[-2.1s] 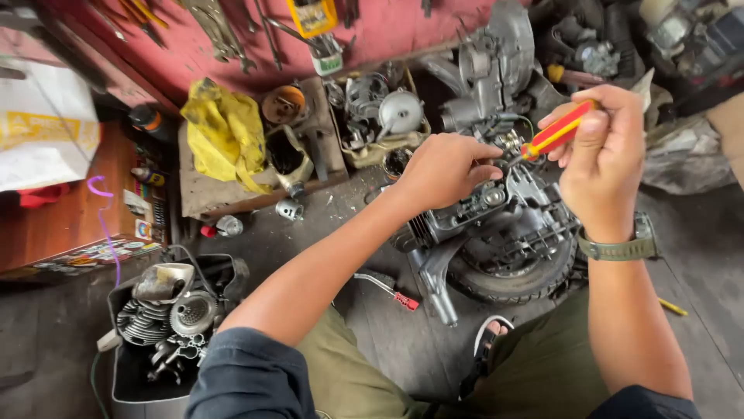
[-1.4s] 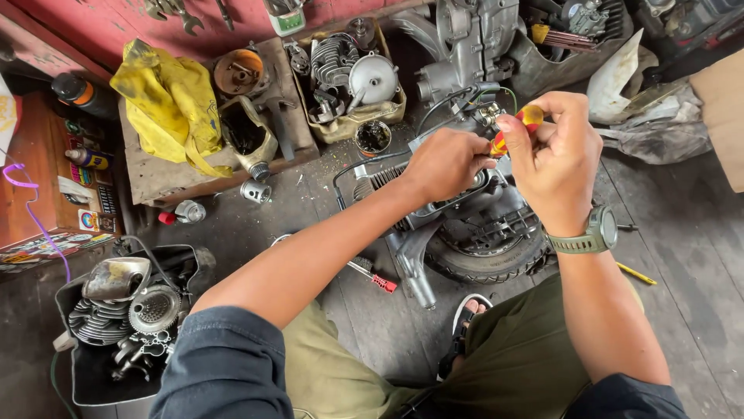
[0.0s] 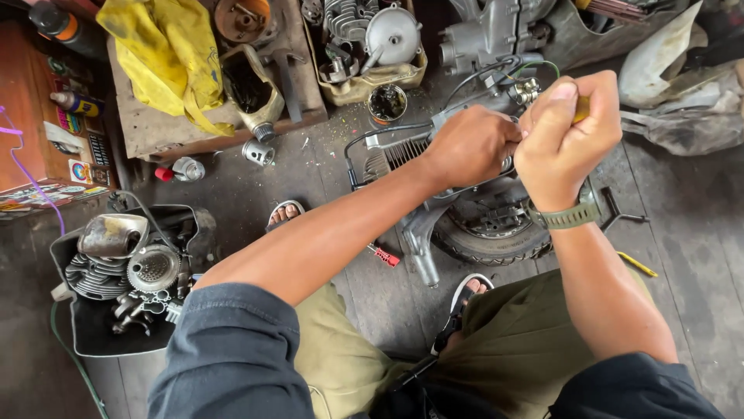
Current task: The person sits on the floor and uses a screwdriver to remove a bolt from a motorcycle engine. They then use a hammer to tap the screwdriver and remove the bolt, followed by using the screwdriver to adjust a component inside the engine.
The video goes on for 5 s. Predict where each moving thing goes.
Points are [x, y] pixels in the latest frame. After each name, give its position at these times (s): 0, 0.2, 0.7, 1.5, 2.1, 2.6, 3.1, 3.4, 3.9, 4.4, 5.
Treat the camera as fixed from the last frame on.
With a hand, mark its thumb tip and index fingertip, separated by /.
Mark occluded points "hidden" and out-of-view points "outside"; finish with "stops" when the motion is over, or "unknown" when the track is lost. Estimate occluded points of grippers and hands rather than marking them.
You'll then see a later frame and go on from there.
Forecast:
red and yellow screwdriver: [572, 112] [570, 106] [543, 227] [585, 226] [419, 258] [368, 256] [359, 220] [362, 209] [365, 212] [366, 210] [354, 212]
left hand: [515, 144]/[512, 152] [519, 143]/[497, 152] [496, 186]/[505, 176] [511, 206]/[500, 195] [377, 113]/[387, 96] [307, 125]/[313, 101] [301, 138]/[294, 113] [255, 122]/[250, 97] [99, 95]/[93, 66] [121, 115]/[124, 88] [311, 152]/[300, 121]
right hand: [568, 83]/[561, 107] [560, 78]/[558, 104] [535, 215]/[527, 211] [636, 222]/[615, 212] [430, 279]/[434, 251] [376, 265]/[377, 258] [368, 223]/[371, 224] [363, 218]/[371, 216] [378, 227]/[378, 218] [372, 220]/[380, 219] [342, 222]/[338, 234]

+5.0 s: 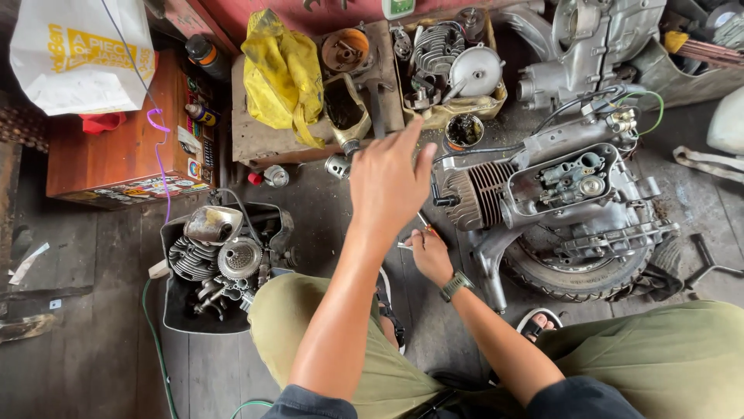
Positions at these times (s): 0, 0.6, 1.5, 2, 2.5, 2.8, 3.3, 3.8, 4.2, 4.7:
red and yellow screwdriver: [425, 226] [428, 239] [428, 239] [428, 243] [416, 207] [401, 203] [407, 197] [390, 156] [374, 141] [284, 91]
black-handled claw hammer: [377, 109] [377, 109] [377, 109] [377, 109] [377, 109] [377, 109] [377, 109] [377, 109] [379, 115] [412, 91]
left hand: [430, 147]/[421, 122] [457, 157]/[446, 136] [450, 159]/[439, 135] [447, 161]/[438, 139] [415, 230]/[412, 219] [399, 222]/[405, 216] [402, 203]/[416, 190] [384, 169]/[382, 143] [376, 151]/[373, 127] [310, 91]/[298, 67]
right hand: [415, 232]/[408, 245] [491, 195]/[476, 186] [479, 195]/[469, 187] [425, 249]/[427, 245] [426, 237]/[435, 239] [408, 238]/[408, 251] [413, 205]/[400, 204] [393, 131]/[398, 147] [389, 132]/[390, 143] [407, 132]/[412, 132]

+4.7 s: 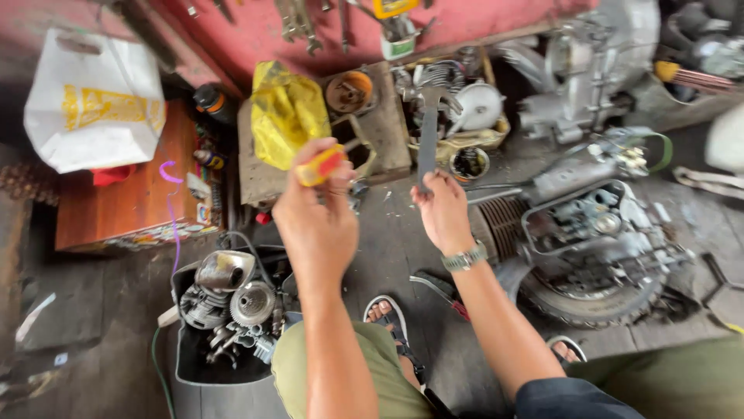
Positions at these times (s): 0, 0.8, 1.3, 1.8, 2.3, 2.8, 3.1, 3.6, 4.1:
red and yellow screwdriver: [320, 166] outside outside outside outside outside outside outside outside
black-handled claw hammer: [428, 140] outside outside outside outside outside outside outside outside
left hand: [344, 164]/[333, 143] outside outside outside outside outside outside outside outside
right hand: [423, 176]/[427, 176] outside outside outside outside outside outside outside outside

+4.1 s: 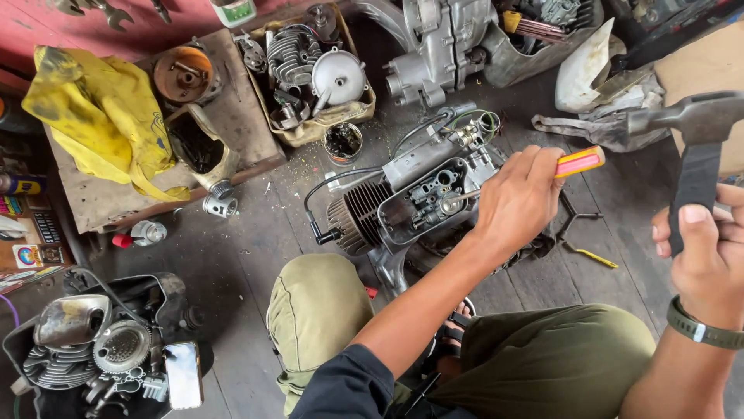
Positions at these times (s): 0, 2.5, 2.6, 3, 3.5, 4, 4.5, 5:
red and yellow screwdriver: [556, 170] [543, 132] [544, 134] [530, 133] [537, 125] [393, 170] [316, 236] [231, 224]
black-handled claw hammer: [697, 175] hidden [709, 98] [716, 113] outside [675, 279] [484, 363] [340, 304]
left hand: [559, 172]/[554, 162] [549, 131]/[538, 123] [548, 139]/[537, 133] [541, 138]/[527, 136] [548, 136]/[531, 130] [434, 172]/[430, 171] [341, 249]/[336, 234] [251, 228]/[234, 228]

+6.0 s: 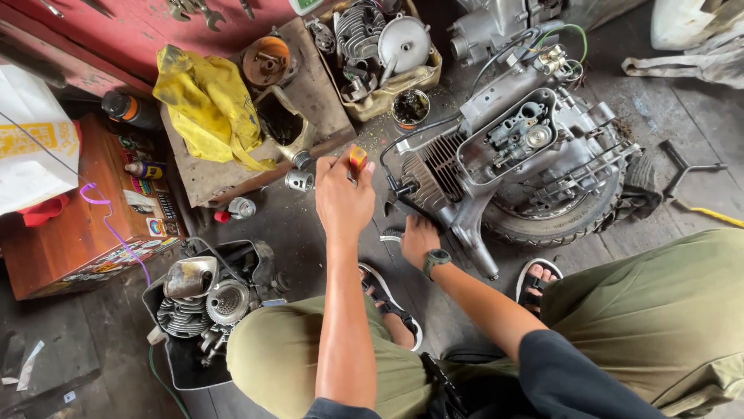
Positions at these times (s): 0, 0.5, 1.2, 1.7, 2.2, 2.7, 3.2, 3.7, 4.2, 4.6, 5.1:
red and yellow screwdriver: [356, 161] [407, 180] [473, 232] [466, 244] [643, 80] [599, 68] [580, 69] [577, 69] [585, 66] [573, 65] [583, 65]
left hand: [370, 169]/[352, 152] [428, 189]/[407, 161] [480, 254]/[479, 207] [417, 170]/[418, 158] [467, 127]/[471, 122] [545, 111]/[545, 92] [545, 104]/[550, 101] [544, 106]/[547, 104] [547, 105]/[546, 102] [536, 107]/[536, 110] [523, 96]/[504, 116]
right hand: [403, 235]/[411, 222] [484, 251]/[467, 233] [470, 258]/[476, 238] [454, 252]/[463, 243] [633, 60]/[681, 63] [573, 52]/[611, 55] [558, 52]/[590, 52] [549, 57]/[586, 51] [570, 47]/[572, 46] [554, 52]/[557, 67] [568, 52]/[567, 27]

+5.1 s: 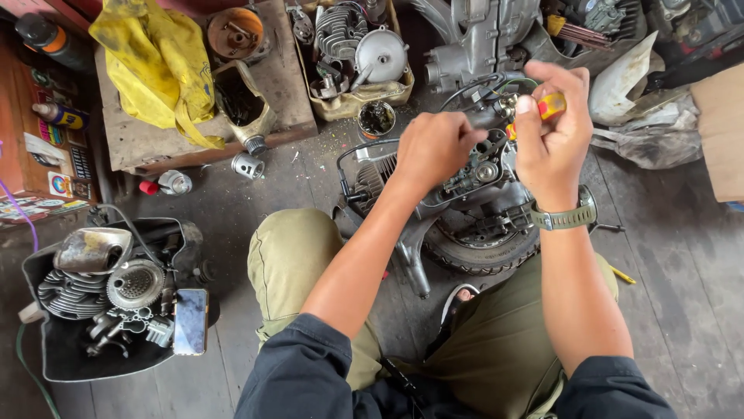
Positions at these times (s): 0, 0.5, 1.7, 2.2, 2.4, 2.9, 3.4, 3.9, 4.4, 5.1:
red and yellow screwdriver: [538, 113] [534, 116] [534, 118] [534, 117] [530, 122] [525, 120] [529, 121] [528, 124] stops
left hand: [482, 130]/[463, 144] [498, 144]/[505, 135] [503, 151]/[510, 148] [501, 152]/[505, 152] [496, 153]/[499, 154] [498, 153]/[500, 155] [497, 152]/[497, 154] [494, 153]/[494, 152] [497, 152]/[497, 154] [493, 152]/[490, 151]
right hand: [528, 98]/[531, 75] [525, 107]/[562, 98] [531, 127]/[538, 108] [542, 121]/[537, 96] [540, 124]/[534, 97] [524, 132]/[531, 102] [528, 129]/[528, 108] [538, 130]/[527, 106] [528, 131]/[521, 109] [519, 139]/[524, 111]

